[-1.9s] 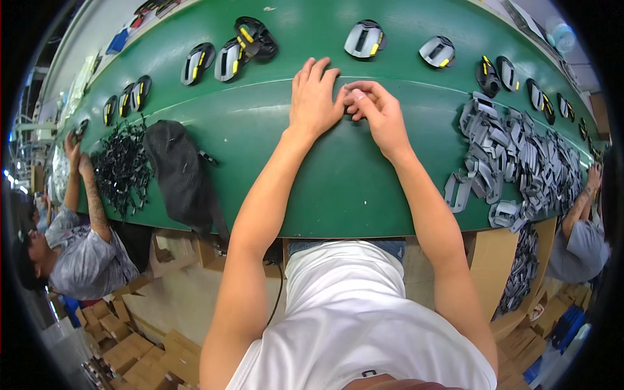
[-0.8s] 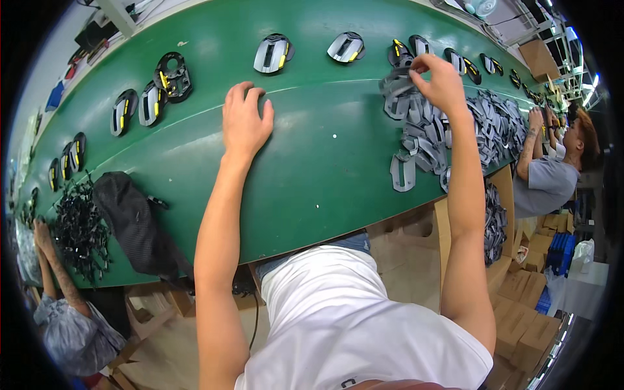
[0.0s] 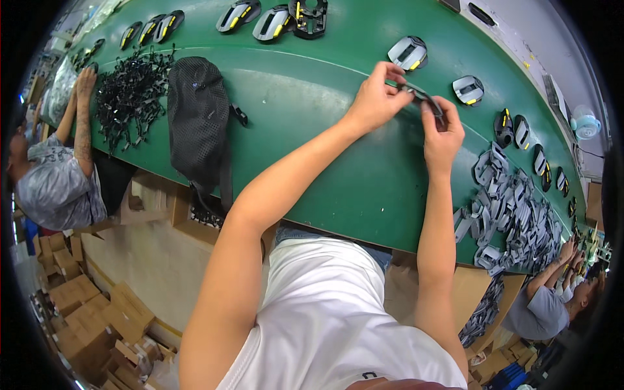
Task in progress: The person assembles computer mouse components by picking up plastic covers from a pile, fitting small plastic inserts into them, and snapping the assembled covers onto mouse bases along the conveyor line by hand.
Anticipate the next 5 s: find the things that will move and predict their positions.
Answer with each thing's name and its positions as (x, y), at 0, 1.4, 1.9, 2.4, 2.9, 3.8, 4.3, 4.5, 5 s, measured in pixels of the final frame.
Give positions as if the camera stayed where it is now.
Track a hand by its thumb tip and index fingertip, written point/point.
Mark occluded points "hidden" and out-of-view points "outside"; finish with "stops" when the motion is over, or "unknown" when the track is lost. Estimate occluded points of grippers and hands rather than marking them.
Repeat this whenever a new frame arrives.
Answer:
gray slotted mouse cover: (421, 97) (404, 134) (408, 132) (409, 131) (407, 134) (410, 136) (411, 135) stops
left hand: (413, 93)/(406, 80) (420, 103)/(411, 119) (419, 102)/(412, 121) (420, 103)/(413, 120) (415, 108)/(410, 119) (415, 108)/(407, 121) (418, 109)/(411, 122) (419, 108)/(410, 121) (413, 108)/(405, 119)
right hand: (420, 108)/(425, 101) (423, 107)/(408, 118) (433, 109)/(416, 119) (433, 110)/(417, 124) (431, 110)/(415, 124) (432, 113)/(419, 128) (431, 110)/(416, 127) (431, 111)/(416, 128) (425, 109)/(416, 127)

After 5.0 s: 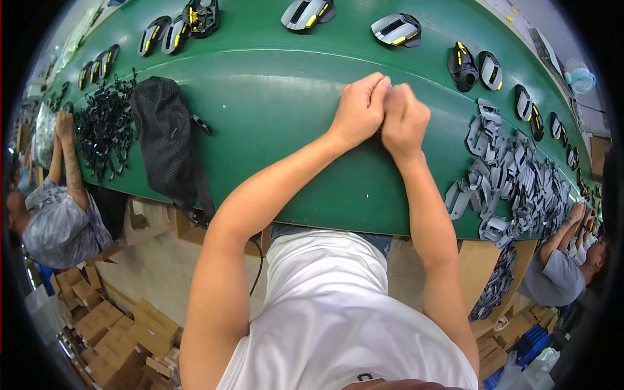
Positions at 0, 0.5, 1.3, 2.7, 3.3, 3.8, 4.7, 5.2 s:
gray slotted mouse cover: (391, 108) (392, 106) (384, 107) (460, 76) (396, 61) (388, 67) (365, 76) (375, 89)
black and yellow mouse base: (462, 67) (462, 67) (462, 67) (439, 42) (381, 72) (378, 81) (368, 64) (378, 77)
left hand: (387, 81)/(381, 94) (392, 82)/(387, 97) (384, 78)/(380, 96) (438, 60)/(418, 26) (389, 100)/(368, 44) (383, 67)/(381, 59) (355, 47)/(370, 63) (362, 51)/(373, 65)
right hand: (400, 80)/(394, 101) (411, 83)/(397, 103) (407, 80)/(390, 102) (461, 78)/(467, 77) (402, 67)/(407, 52) (391, 78)/(386, 68) (396, 82)/(407, 56) (393, 80)/(385, 76)

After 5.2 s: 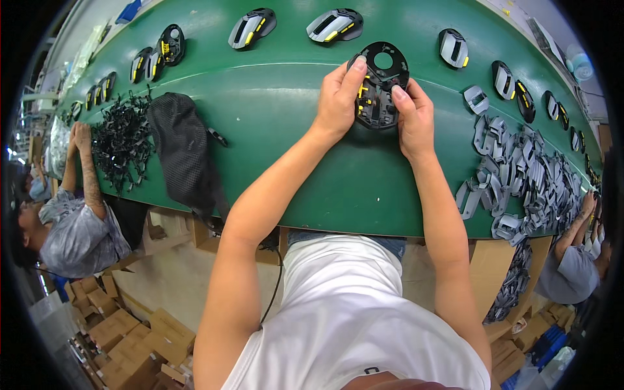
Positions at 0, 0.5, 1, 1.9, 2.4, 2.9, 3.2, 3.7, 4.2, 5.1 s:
gray slotted mouse cover: (378, 97) (372, 92) (356, 35) (340, 37) stops
black and yellow mouse base: (378, 86) (374, 79) (359, 35) (346, 36) stops
gray slotted mouse cover: (476, 98) (476, 98) (476, 98) (452, 91) (388, 79) (365, 100) (380, 92) (386, 93) (393, 99) (373, 116)
left hand: (362, 62)/(375, 74) (357, 60)/(370, 68) (309, 32)/(339, 36) (361, 84)/(365, 69) (381, 85)/(379, 63) (365, 71)/(371, 61) (361, 65)/(363, 60) (380, 79)/(384, 83) (386, 91)/(395, 96) (379, 84)/(378, 100)
right hand: (394, 87)/(387, 84) (391, 83)/(383, 78) (398, 82)/(384, 76) (450, 89)/(457, 82) (402, 94)/(401, 76) (389, 93)/(399, 76) (375, 95)/(382, 86) (368, 102)/(396, 66) (375, 98)/(394, 82) (382, 94)/(378, 100)

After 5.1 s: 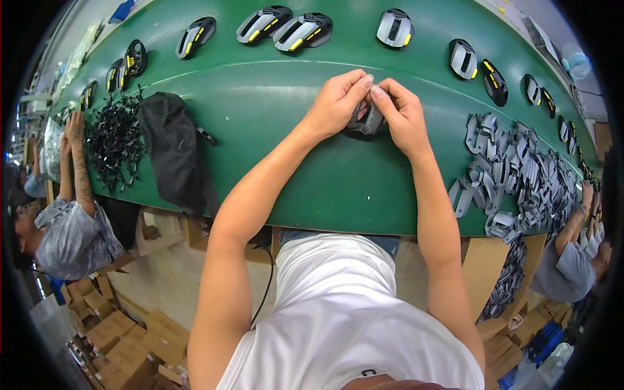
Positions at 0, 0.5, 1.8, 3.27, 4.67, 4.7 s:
gray slotted mouse cover: (367, 113) (372, 109) (377, 114) (384, 117) stops
left hand: (373, 81)/(372, 97) (374, 75)/(376, 94) (375, 80)/(371, 96) (384, 91)/(381, 102) stops
right hand: (376, 91)/(372, 97) (392, 88)/(380, 97) (391, 86)/(382, 103) (403, 88)/(387, 108) stops

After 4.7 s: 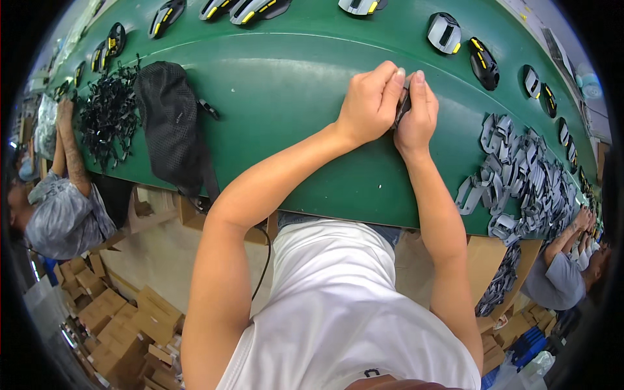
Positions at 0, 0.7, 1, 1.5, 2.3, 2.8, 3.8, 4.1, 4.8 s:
gray slotted mouse cover: (403, 103) (406, 105) (402, 103) (366, 75) (429, 70) (430, 69) (423, 59) (404, 56) (396, 59)
black and yellow mouse base: (484, 63) (484, 63) (484, 63) (484, 63) (466, 60) (478, 31) (422, 64) (416, 62) (420, 68)
left hand: (402, 75)/(398, 87) (409, 82)/(401, 91) (400, 74)/(395, 87) (359, 44)/(362, 53) (467, 78)/(447, 26) (463, 43)/outside (386, 89)/(387, 42) (386, 86)/(387, 42) (382, 81)/(384, 46)
right hand: (423, 74)/(405, 94) (422, 74)/(404, 94) (422, 74)/(405, 92) (371, 76)/(374, 63) (435, 59)/(434, 58) (447, 63)/(443, 59) (433, 62)/(432, 58) (421, 59)/(416, 53) (410, 59)/(406, 55)

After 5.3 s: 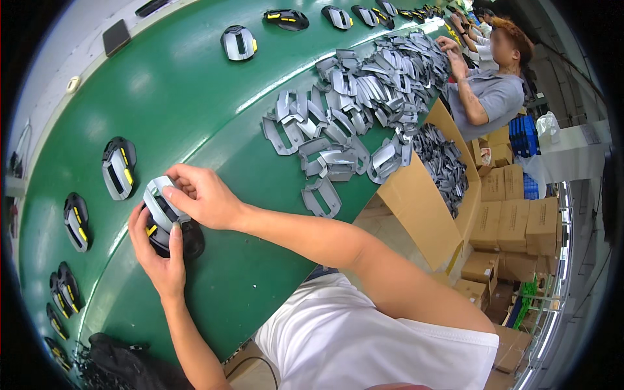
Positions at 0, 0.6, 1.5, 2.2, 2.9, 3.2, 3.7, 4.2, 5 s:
gray slotted mouse cover: (165, 202) (166, 202) (166, 204) (165, 208) (162, 212) (162, 212) (163, 211) (169, 202) (177, 217)
black and yellow mouse base: (170, 232) (171, 234) (173, 232) (172, 234) (174, 234) (175, 233) (176, 233) (174, 228) (174, 246)
left hand: (177, 228)/(150, 206) (173, 228)/(151, 207) (159, 229)/(151, 209) (155, 231)/(150, 208) (155, 230)/(150, 205) (156, 227)/(152, 204) (153, 226)/(152, 204) (159, 224)/(149, 204) (158, 215)/(154, 194)
right hand: (169, 193)/(167, 188) (170, 193)/(168, 188) (170, 194)/(166, 188) (166, 200)/(162, 187) (166, 212)/(164, 197) (167, 211)/(165, 195) (168, 211)/(166, 190) (172, 195)/(171, 175) (178, 203)/(170, 189)

